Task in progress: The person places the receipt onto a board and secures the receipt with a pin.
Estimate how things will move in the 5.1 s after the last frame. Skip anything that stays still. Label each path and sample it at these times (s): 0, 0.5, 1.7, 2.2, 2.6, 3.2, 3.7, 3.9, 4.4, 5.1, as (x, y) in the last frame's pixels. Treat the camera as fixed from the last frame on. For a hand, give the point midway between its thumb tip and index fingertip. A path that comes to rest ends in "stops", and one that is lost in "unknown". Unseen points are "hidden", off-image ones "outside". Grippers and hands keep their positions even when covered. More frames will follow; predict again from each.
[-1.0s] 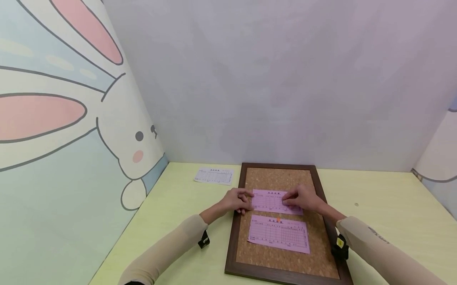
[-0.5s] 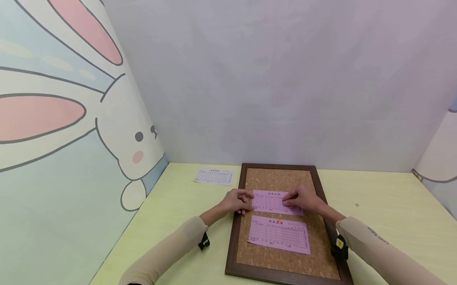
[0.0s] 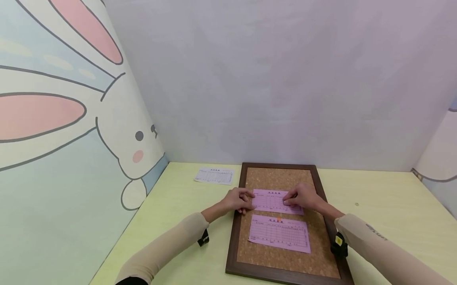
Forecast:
small push pin: (283, 201) (283, 201) (283, 201) (279, 193) stops
right hand: (285, 205) (286, 205) (286, 205) (281, 195) stops

